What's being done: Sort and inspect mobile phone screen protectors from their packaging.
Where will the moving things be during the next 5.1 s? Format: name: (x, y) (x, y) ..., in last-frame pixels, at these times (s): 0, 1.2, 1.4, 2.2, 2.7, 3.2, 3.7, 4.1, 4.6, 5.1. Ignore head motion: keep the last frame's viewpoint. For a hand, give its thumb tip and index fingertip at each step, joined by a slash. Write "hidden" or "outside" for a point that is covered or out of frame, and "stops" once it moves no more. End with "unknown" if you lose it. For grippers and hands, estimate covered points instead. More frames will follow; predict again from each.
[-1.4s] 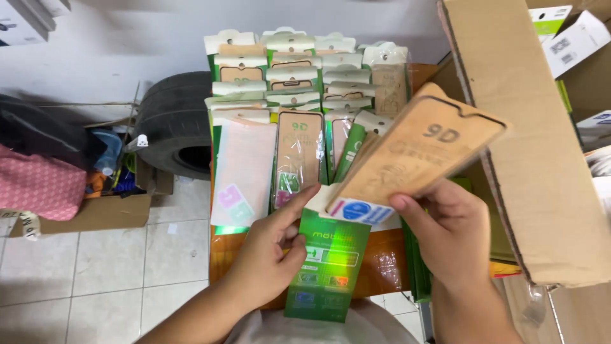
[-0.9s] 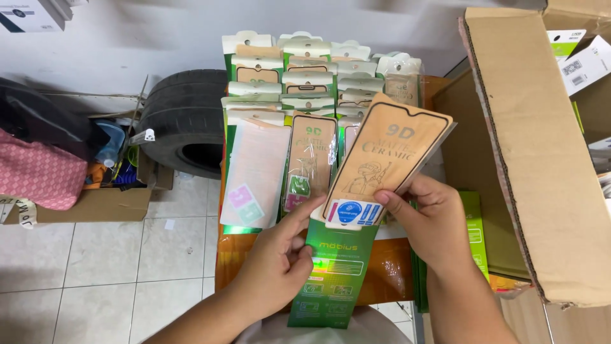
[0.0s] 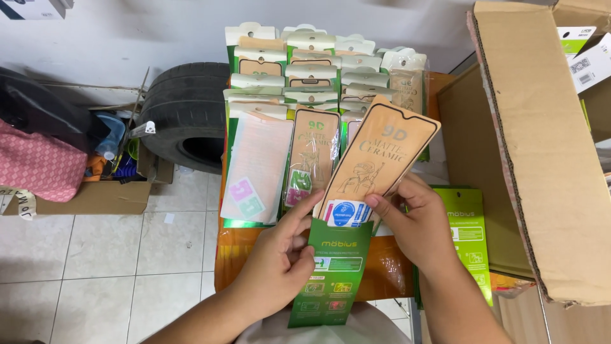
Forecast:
tan 9D screen protector with black border and blue sticker: (379, 161) (370, 175) (363, 184) hidden hidden hidden hidden hidden hidden hidden
shiny green Mobius sleeve: (331, 268) (339, 280) (337, 278) (332, 273) (333, 272) (331, 273) (330, 272) (342, 264) (470, 249) (462, 245)
left hand: (312, 256)/(323, 193) (355, 278)/(380, 252) (352, 277)/(378, 249) (343, 271)/(369, 243) (343, 268)/(370, 247) (342, 270)/(366, 252) (338, 271)/(357, 249) (344, 245)/(375, 222) (429, 214)/(448, 205) (439, 243)/(433, 229)
right hand: (370, 201)/(367, 190) (406, 160)/(449, 100) (393, 168)/(402, 127) (363, 242)/(356, 228) (368, 223)/(358, 216) (349, 242)/(345, 228) (349, 246)/(340, 228) (366, 296)/(377, 246) (428, 299)/(467, 252) (436, 285)/(456, 249)

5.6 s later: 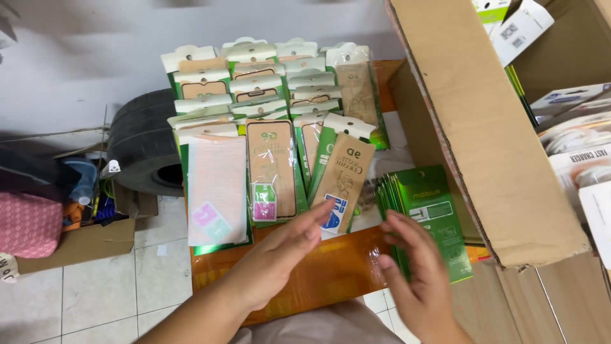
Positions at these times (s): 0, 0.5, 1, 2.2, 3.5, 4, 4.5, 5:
borderless tan 9D screen protector with blue sticker: (344, 183) (343, 186) (352, 183) (340, 171) (315, 170) (309, 191) (307, 204) (304, 203)
green Matte Ceramic sleeve: (326, 161) (328, 159) (333, 161) (306, 258) (307, 262) (309, 263) (306, 260) (304, 257)
left hand: (317, 229)/(335, 207) (342, 228)/(333, 187) (345, 226)/(342, 190) (294, 242)/(284, 195) (294, 242)/(281, 193) stops
right hand: (382, 257)/(394, 221) (334, 253)/(356, 205) (350, 226)/(363, 204) (345, 206)/(358, 173) (334, 179)/(362, 125) (314, 182)/(312, 148) (320, 205)/(316, 185) (318, 210)/(312, 191)

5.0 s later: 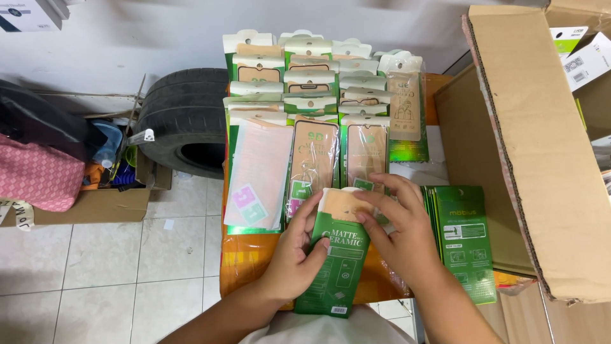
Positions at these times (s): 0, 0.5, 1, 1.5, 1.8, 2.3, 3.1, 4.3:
green Matte Ceramic sleeve: (333, 260) (329, 260) (329, 262) (329, 262) (328, 261) (329, 261) (323, 265) (475, 237)
left hand: (328, 242)/(321, 192) (326, 242)/(320, 191) (326, 242)/(324, 196) (329, 246)/(331, 203) (328, 247)/(332, 205) (328, 249)/(340, 220) (336, 284)/(350, 254) (460, 277)/(451, 214)
right hand: (359, 216)/(359, 196) (362, 223)/(353, 213) (354, 227)/(351, 211) (350, 229)/(347, 217) (347, 226)/(346, 212) (351, 226)/(345, 212) (340, 235)/(332, 221) (439, 280)/(486, 228)

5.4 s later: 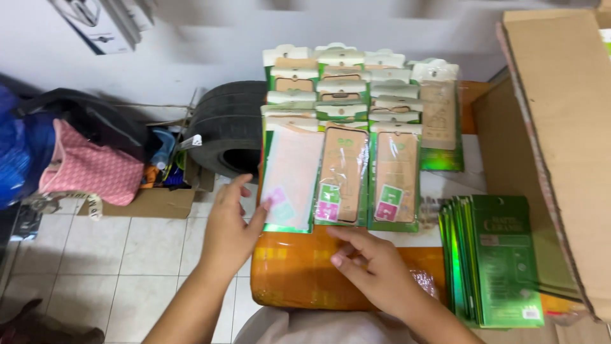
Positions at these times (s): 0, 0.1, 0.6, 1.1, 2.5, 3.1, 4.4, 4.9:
pale pink wrapped screen protector: (291, 179) (291, 179) (285, 179) (370, 252) (390, 171) (388, 180) (366, 204) (362, 211)
dark green Ceramics sleeve: (284, 228) (284, 228) (279, 232) (332, 228) (354, 253) (355, 255) (351, 256) (344, 252)
left hand: (266, 204)/(248, 175) (267, 209)/(251, 183) (264, 220)/(255, 207) (334, 294)/(350, 238) (341, 300)/(376, 266) (339, 298)/(377, 264) (334, 300)/(376, 269) (328, 294)/(371, 259)
right hand: (336, 258)/(331, 229) (323, 258)/(316, 230) (317, 252)/(310, 233) (380, 259)/(377, 240) (405, 198)/(413, 178) (424, 181)/(445, 139) (403, 217)/(383, 194) (395, 211)/(386, 185)

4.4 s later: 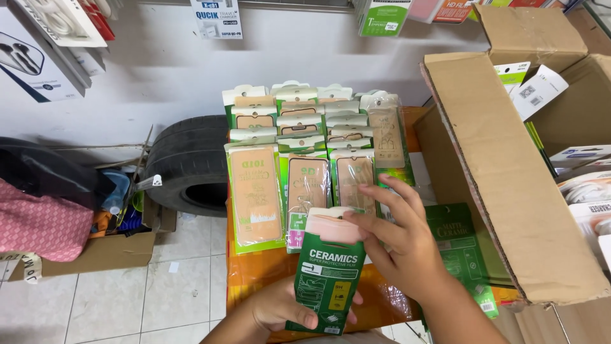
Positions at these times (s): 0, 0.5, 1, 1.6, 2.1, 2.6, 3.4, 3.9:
dark green Ceramics sleeve: (327, 279) (323, 276) (315, 274) (317, 274) (318, 259) (450, 247) (453, 254) (453, 254)
left hand: (316, 325)/(352, 288) (309, 320)/(347, 278) (307, 321)/(345, 281) (312, 320)/(348, 281) (316, 267)/(334, 263) (436, 285)/(423, 232) (371, 241)/(366, 225) (359, 243)/(348, 230)
right hand: (370, 235)/(350, 216) (362, 232)/(352, 209) (334, 246)/(334, 230) (338, 239)/(337, 226) (345, 278)/(373, 215) (471, 272)/(487, 245) (419, 262)/(441, 226) (356, 265)/(383, 222)

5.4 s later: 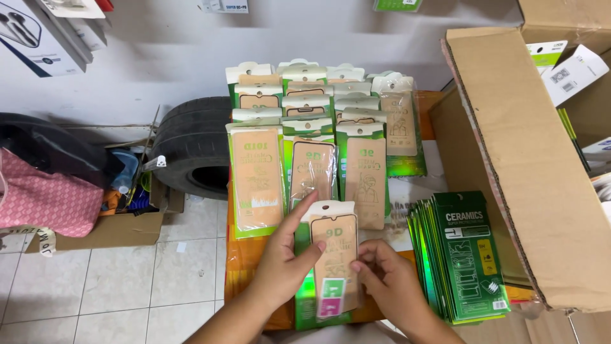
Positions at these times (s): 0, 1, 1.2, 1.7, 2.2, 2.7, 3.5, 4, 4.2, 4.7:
tan 9D screen protector with green and pink wipes: (335, 265) (346, 182) (345, 189) (342, 192) (342, 203) (338, 225) hidden hidden hidden hidden
holographic green Mobius sleeve: (313, 272) (323, 278) (322, 279) (321, 279) (325, 281) (329, 280) (319, 278) stops
left hand: (324, 245)/(318, 193) (317, 258)/(309, 194) (314, 258)/(310, 196) (312, 257)/(306, 196) (316, 260)/(312, 199) (322, 259)/(315, 199) (315, 261)/(308, 203) (317, 257)/(314, 214) (322, 251)/(314, 211) (323, 253)/(323, 217)
right hand: (352, 267)/(357, 258) (363, 190)/(371, 186) (362, 199)/(368, 195) (358, 205)/(366, 200) (364, 201)/(381, 152) (359, 226)/(355, 208) (338, 253)/(339, 240) (350, 238)/(344, 221) (352, 244)/(345, 224) (338, 248)/(339, 233)

